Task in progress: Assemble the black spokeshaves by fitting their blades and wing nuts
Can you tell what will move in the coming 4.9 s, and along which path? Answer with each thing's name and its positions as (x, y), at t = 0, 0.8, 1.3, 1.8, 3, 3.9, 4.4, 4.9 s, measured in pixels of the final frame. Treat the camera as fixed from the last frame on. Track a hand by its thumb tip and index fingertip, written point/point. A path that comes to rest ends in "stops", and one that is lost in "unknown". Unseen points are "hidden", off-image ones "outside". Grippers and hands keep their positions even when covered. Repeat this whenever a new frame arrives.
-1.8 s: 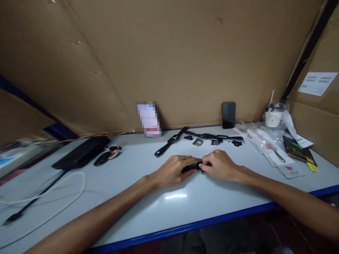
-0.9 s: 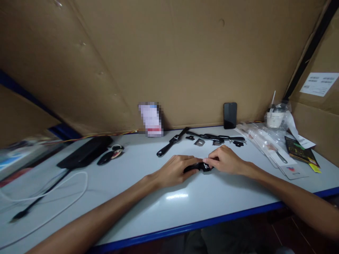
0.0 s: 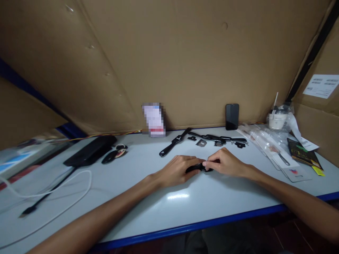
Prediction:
black spokeshave: (203, 167) (204, 167) (205, 166) (206, 165) (202, 165) (189, 158) (177, 148) (173, 151)
black spokeshave: (227, 138) (227, 138) (227, 138) (227, 138) (227, 138) (228, 141) (232, 139) (204, 166)
left hand: (199, 169)/(206, 165) (199, 169)/(207, 164) (198, 169)/(205, 160) (199, 169)/(205, 161) (202, 168)/(205, 162) (194, 163)/(194, 164) (182, 150)/(183, 152) (187, 147)/(188, 150)
right hand: (204, 163)/(211, 174) (205, 162)/(210, 168) (208, 161)/(210, 161) (213, 166)/(216, 167) (202, 167)/(206, 165) (228, 144)/(226, 142) (238, 142)/(232, 139) (206, 169)/(203, 174)

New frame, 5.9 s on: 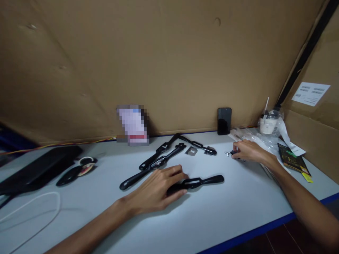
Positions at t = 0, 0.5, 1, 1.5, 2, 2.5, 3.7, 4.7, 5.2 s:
black blade cap plate: (235, 152) (222, 147) (194, 179) (190, 181) (193, 183) (195, 183) stops
silver wing nut: (227, 153) (227, 153) (227, 153) (227, 153) (227, 153) (227, 153) (227, 153) (205, 162) (199, 175)
left hand: (185, 187)/(188, 181) (189, 184)/(187, 183) (190, 189)/(187, 184) (186, 184)/(192, 180) (184, 182)/(193, 188) (184, 183)/(197, 187) stops
right hand: (234, 157)/(236, 154) (223, 149)/(221, 150) (199, 179)/(191, 181) (198, 179)/(194, 174) (199, 179)/(196, 177) (200, 178)/(195, 177) (226, 141)/(224, 145) (207, 162)/(200, 162) (200, 175)/(193, 176)

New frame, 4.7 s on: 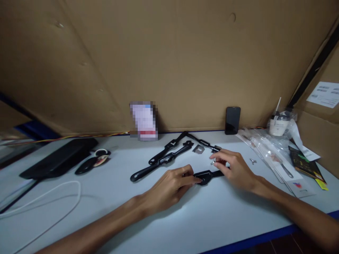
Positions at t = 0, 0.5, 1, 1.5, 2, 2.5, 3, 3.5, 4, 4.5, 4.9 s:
silver wing nut: (213, 162) (207, 174) (204, 176) (202, 178) (202, 179) (201, 180) (201, 180) (200, 178) (204, 178) stops
left hand: (191, 181)/(202, 183) (191, 180)/(204, 185) (193, 181)/(202, 184) (194, 179)/(201, 176) stops
right hand: (215, 162)/(208, 161) (208, 174)/(201, 174) (209, 179)/(201, 183) (205, 179)/(195, 180) (204, 178)/(196, 182) (204, 176)/(200, 181) (201, 178)/(207, 188) (201, 176)/(208, 188) (202, 173)/(208, 186) (204, 167)/(204, 178) (206, 162)/(215, 182)

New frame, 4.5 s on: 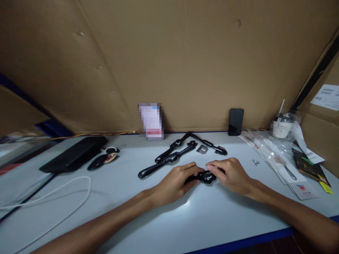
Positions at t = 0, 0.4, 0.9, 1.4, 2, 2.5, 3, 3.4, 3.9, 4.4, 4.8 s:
right hand: (208, 167)/(207, 177) (210, 162)/(218, 182) (209, 180)/(206, 180) (209, 167)/(217, 183) (207, 179)/(210, 180) (211, 178)/(209, 179) (207, 175)/(214, 183) (208, 176)/(212, 176) (211, 183)/(218, 177) (211, 179)/(219, 177) (211, 178)/(222, 180)

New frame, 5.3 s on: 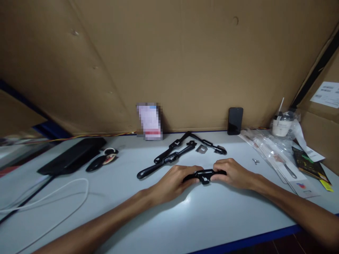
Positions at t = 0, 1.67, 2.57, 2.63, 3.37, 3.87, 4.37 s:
black spokeshave: (204, 175) (176, 163) stops
black spokeshave: (207, 143) (207, 143) (203, 178) stops
silver slotted blade: (218, 152) (218, 152) (218, 152) (218, 152) (226, 156) stops
silver wing nut: (205, 179) hidden hidden hidden (175, 160) stops
silver wing nut: (256, 162) hidden (242, 163) (240, 160) hidden hidden hidden
left hand: (200, 178)/(206, 175) (191, 165)/(197, 161) (198, 182)/(198, 177) (198, 181)/(198, 177) (199, 180)/(198, 179) (198, 184)/(200, 179) (199, 183)/(201, 180)
right hand: (210, 177)/(219, 178) (235, 155)/(228, 155) (247, 162)/(243, 163) (245, 161)/(240, 162) (227, 158)/(226, 155) (228, 161)/(226, 155) (227, 159)/(227, 158)

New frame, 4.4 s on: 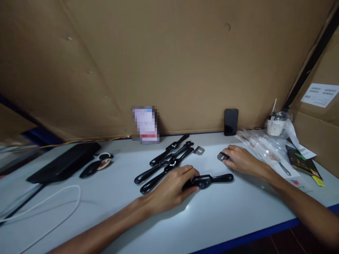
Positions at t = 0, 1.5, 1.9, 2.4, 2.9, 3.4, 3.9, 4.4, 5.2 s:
silver slotted blade: (223, 157) hidden (202, 179) (200, 182) (205, 179) (207, 167) (206, 183) (205, 177) (206, 180)
silver wing nut: hidden (236, 163) (236, 163) (236, 163) (236, 163) (236, 163) (236, 163) (236, 163) (225, 156)
left hand: (196, 185)/(199, 181) (197, 181)/(198, 177) (196, 182)/(199, 176) (192, 182)/(201, 174) (192, 181)/(202, 174) (193, 182)/(202, 178) (190, 181)/(205, 182) (191, 179)/(204, 177) (189, 180)/(204, 183)
right hand: (224, 160)/(224, 158) (215, 173)/(210, 178) (201, 188)/(200, 188) (206, 191)/(198, 188) (210, 169)/(206, 176) (209, 165)/(206, 162) (209, 163)/(202, 164) (238, 143)/(234, 146) (224, 157)/(221, 158)

